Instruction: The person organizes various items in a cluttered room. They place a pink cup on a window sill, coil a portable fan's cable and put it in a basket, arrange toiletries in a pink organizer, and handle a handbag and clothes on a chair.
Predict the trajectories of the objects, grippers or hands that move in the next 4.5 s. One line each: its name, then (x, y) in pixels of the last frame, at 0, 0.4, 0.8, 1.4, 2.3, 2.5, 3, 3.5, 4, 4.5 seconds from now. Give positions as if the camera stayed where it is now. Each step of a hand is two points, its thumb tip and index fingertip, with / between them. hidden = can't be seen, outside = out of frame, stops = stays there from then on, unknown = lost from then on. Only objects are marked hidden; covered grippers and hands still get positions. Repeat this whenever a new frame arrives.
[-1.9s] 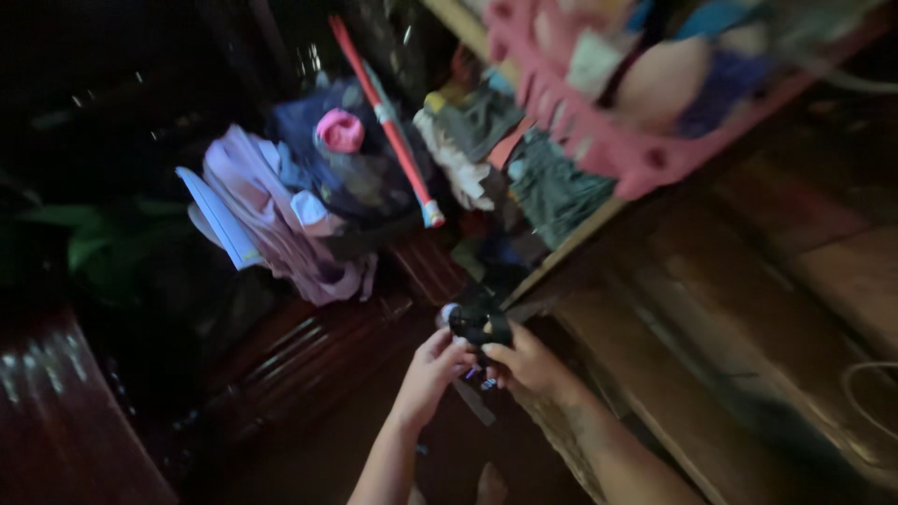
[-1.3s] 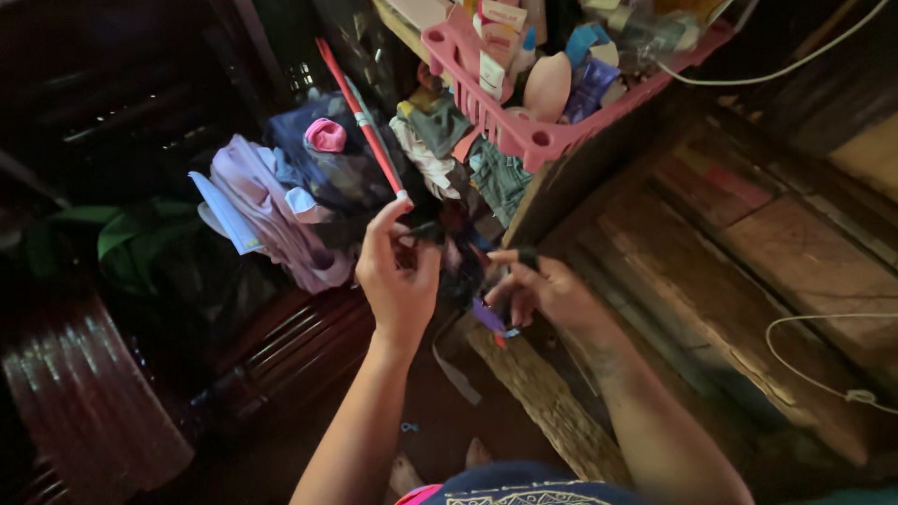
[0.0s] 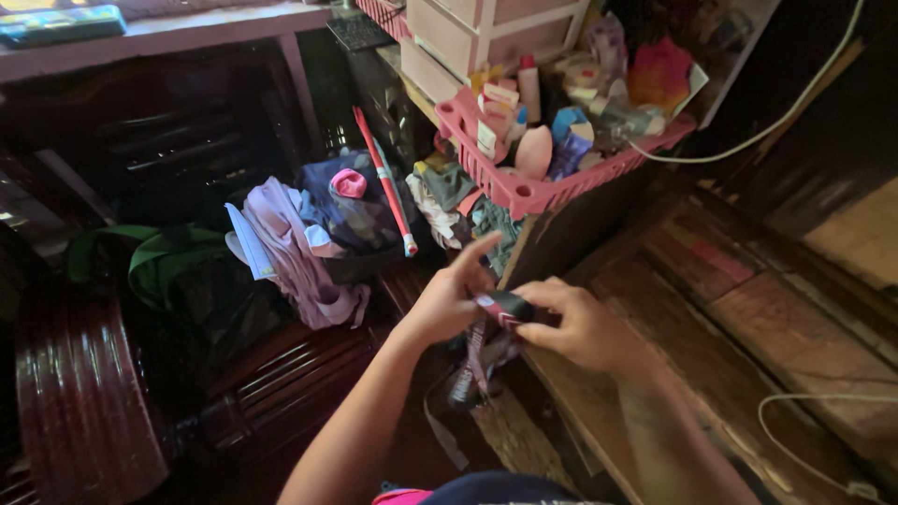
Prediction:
black printed lanyard with badges: (488, 330) (478, 298) (425, 204) (458, 151) (481, 176) (479, 180) (475, 187) (468, 196) (460, 183) (468, 204)
left hand: (488, 306)/(495, 233) (479, 264)/(482, 185) (429, 141)/(428, 58) (425, 83)/(439, 52) (463, 83)/(459, 73) (463, 90)/(465, 86) (461, 113)/(470, 103) (451, 109)/(461, 100) (439, 103)/(446, 93) (425, 78)/(430, 67)
right hand: (523, 331)/(514, 310) (480, 305)/(474, 280) (443, 166)/(445, 137) (494, 113)/(502, 111) (506, 136)/(516, 129) (505, 137)/(512, 129) (498, 137)/(503, 127) (507, 151)/(495, 131) (494, 136)/(504, 122) (542, 127)/(549, 111)

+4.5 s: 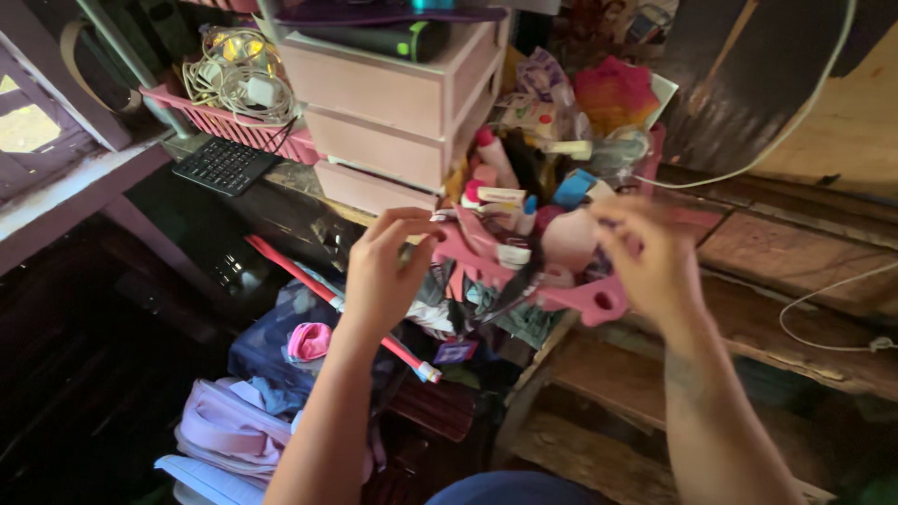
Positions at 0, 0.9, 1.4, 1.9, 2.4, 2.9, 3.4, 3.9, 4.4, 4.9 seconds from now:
clear spray bottle with white trigger: (610, 149) (590, 152) (632, 119) (633, 227) (609, 241) (613, 242) (604, 267) stops
small clear bottle with blue cap: hidden hidden hidden hidden (616, 169) (659, 151) (624, 202) (587, 230) (590, 223) (611, 155)
left hand: (436, 238)/(438, 222) (561, 152)/(557, 135) (620, 88)/(618, 45) (632, 210)/(632, 170) (600, 233)/(601, 201) (605, 234)/(598, 198) (682, 211)/(687, 155) (635, 222)/(638, 183) (648, 216)/(640, 172) (658, 134)/(667, 90)
right hand: (599, 227)/(599, 206) (593, 160)/(587, 143) (639, 130)/(618, 106) (613, 185)/(609, 161) (643, 168)/(650, 148) (695, 192)/(676, 171) (634, 242)/(629, 206) (613, 262)/(611, 202) (618, 257)/(620, 217) (651, 191)/(659, 130)

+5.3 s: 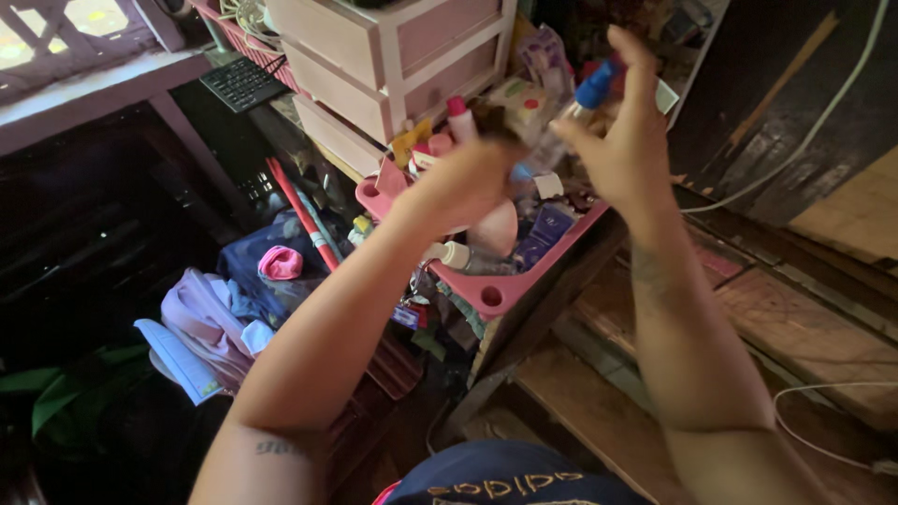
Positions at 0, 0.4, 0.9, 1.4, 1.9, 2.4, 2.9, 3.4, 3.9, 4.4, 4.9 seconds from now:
small clear bottle with blue cap: (572, 118) (521, 160) (494, 157) (479, 164) (478, 148) (476, 133) (476, 133) (476, 133) hidden hidden hidden
left hand: (527, 167)/(531, 143) (480, 203)/(488, 199) (509, 120)/(517, 81) (490, 131)/(486, 107) (558, 87)/(564, 84) (563, 76)/(563, 69) (587, 80)/(592, 81) (445, 164)/(433, 133) (245, 438)/(228, 432) outside outside
right hand: (551, 124)/(605, 37) (517, 160)/(539, 94) (490, 151)/(504, 95) (553, 129)/(554, 113) (584, 141)/(582, 131) (579, 153)/(578, 137) (588, 144)/(594, 125) (635, 143)/(637, 124) (319, 399)/(316, 390) outside outside

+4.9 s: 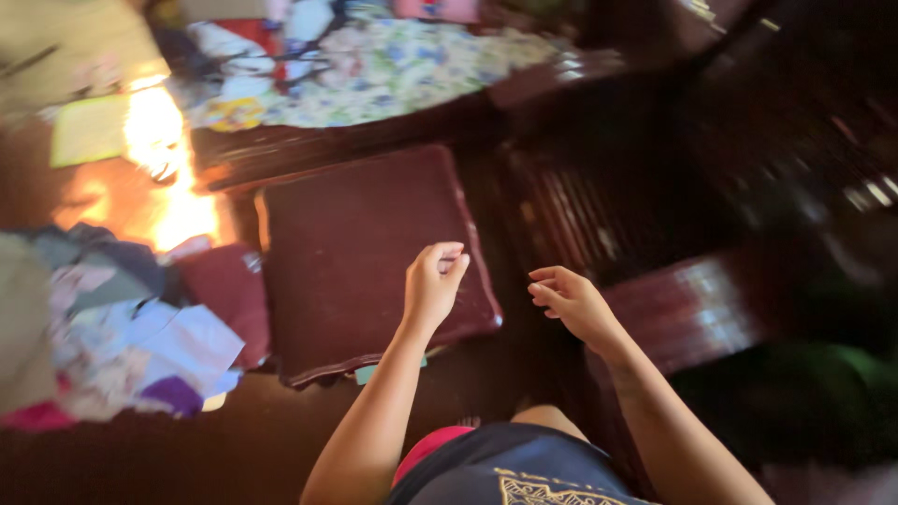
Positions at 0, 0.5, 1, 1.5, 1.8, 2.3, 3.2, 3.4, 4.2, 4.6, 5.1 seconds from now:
left hand: (467, 254)/(462, 245) (406, 181)/(398, 183) (392, 129)/(379, 130) (385, 154)/(375, 158) (378, 87)/(368, 93) outside outside outside (223, 13)/(221, 28) (225, 15)/(231, 25) (227, 18)/(229, 20)
right hand: (535, 286)/(532, 274) (474, 145)/(466, 145) (454, 95)/(446, 96) (462, 88)/(452, 86) (474, 29)/(464, 32) outside outside outside outside outside outside

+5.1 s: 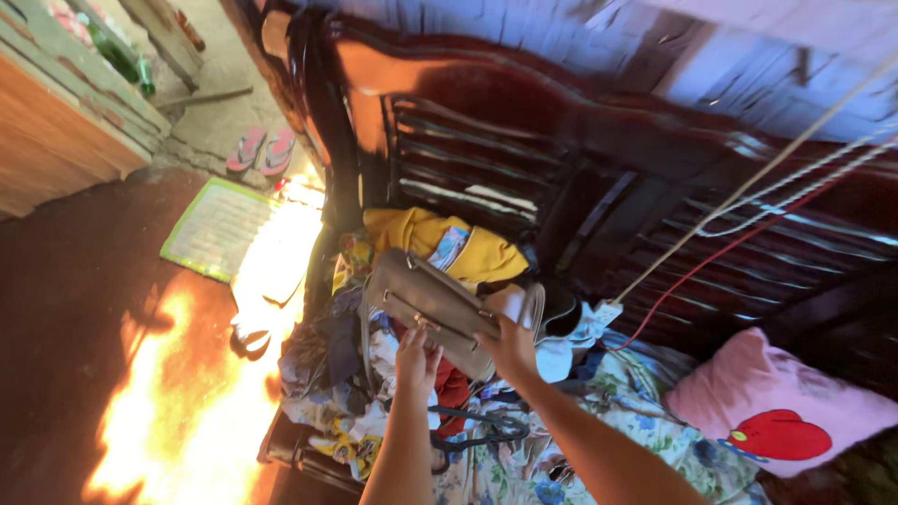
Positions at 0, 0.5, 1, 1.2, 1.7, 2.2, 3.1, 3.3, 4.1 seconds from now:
taupe handbag with gold clasp: (432, 311) (569, 370) outside outside outside outside outside outside outside
left hand: (422, 329)/(423, 325) (536, 380)/(536, 372) (816, 502)/(809, 485) outside outside outside outside outside outside
right hand: (478, 335)/(492, 319) (640, 393)/(646, 387) outside outside outside outside outside outside outside

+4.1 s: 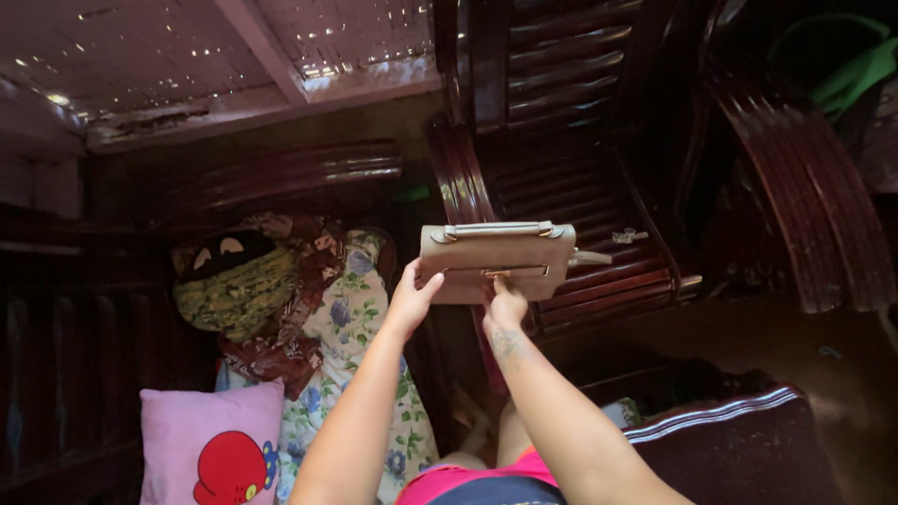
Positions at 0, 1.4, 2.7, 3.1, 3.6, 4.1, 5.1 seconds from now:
taupe handbag with gold clasp: (497, 264) (503, 259) (498, 264) (504, 253) (696, 115) (825, 20) (802, 39)
left hand: (441, 276)/(427, 257) (445, 277)/(429, 265) (440, 278)/(432, 271) (449, 260)/(437, 253) (643, 120)/(625, 116) (757, 36)/(748, 30) (680, 121)/(650, 105)
right hand: (496, 276)/(499, 275) (505, 272)/(512, 269) (569, 245)/(574, 236) (574, 231)/(577, 222) (785, 90)/(788, 84) outside (869, 64)/(888, 46)

